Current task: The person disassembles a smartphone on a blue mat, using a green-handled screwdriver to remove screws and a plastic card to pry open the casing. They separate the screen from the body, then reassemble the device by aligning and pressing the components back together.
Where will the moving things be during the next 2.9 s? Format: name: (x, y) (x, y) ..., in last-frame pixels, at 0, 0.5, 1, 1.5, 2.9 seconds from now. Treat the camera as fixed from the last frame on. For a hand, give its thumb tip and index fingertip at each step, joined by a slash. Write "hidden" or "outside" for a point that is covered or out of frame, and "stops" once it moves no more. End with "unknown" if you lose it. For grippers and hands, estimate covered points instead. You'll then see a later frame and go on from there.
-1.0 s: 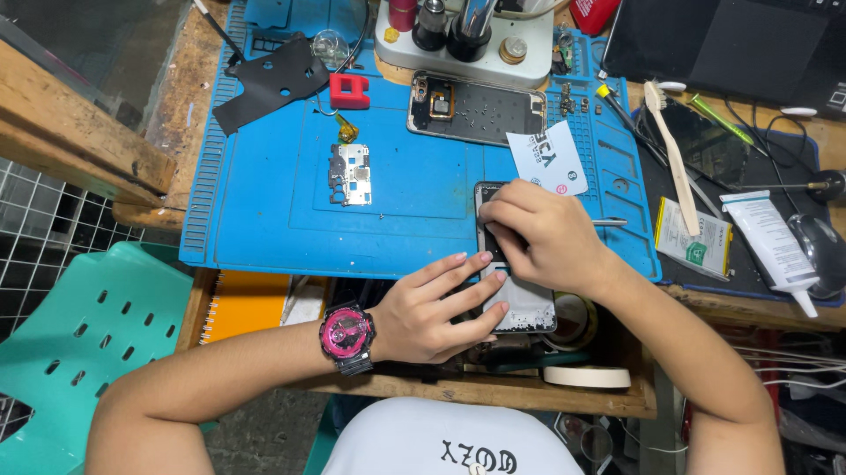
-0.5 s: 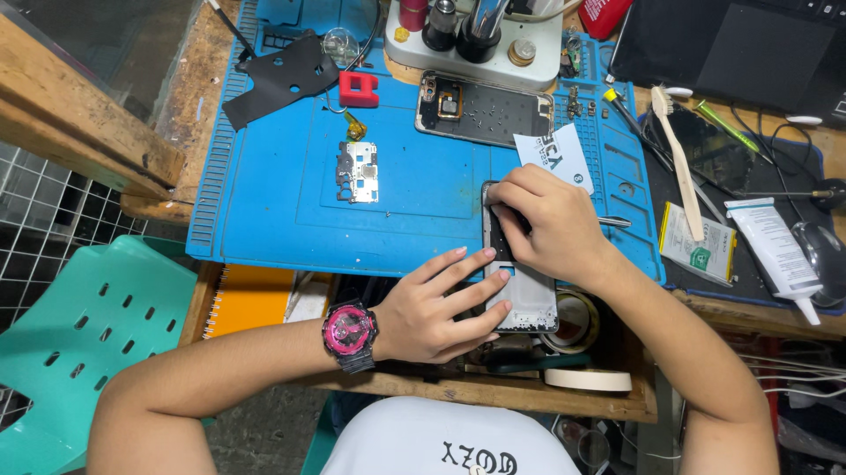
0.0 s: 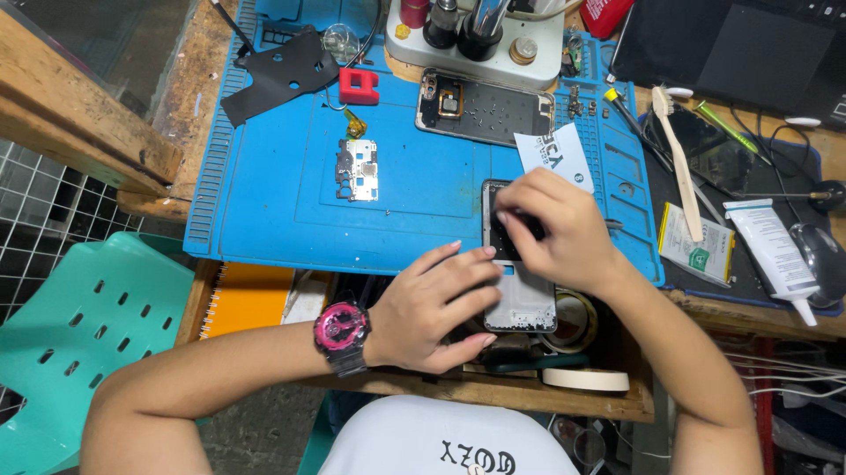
thin silver metal scraping tool: (607, 222) (598, 278) (567, 164) (603, 201) (602, 208)
left hand: (487, 338)/(494, 296) (476, 311)/(473, 290) (468, 326)/(481, 314) (477, 332)/(511, 317) (487, 331)/(510, 317)
right hand: (507, 218)/(502, 206) (499, 303)/(492, 293) (570, 176)/(569, 163) (504, 199)/(496, 190) (501, 198)/(494, 191)

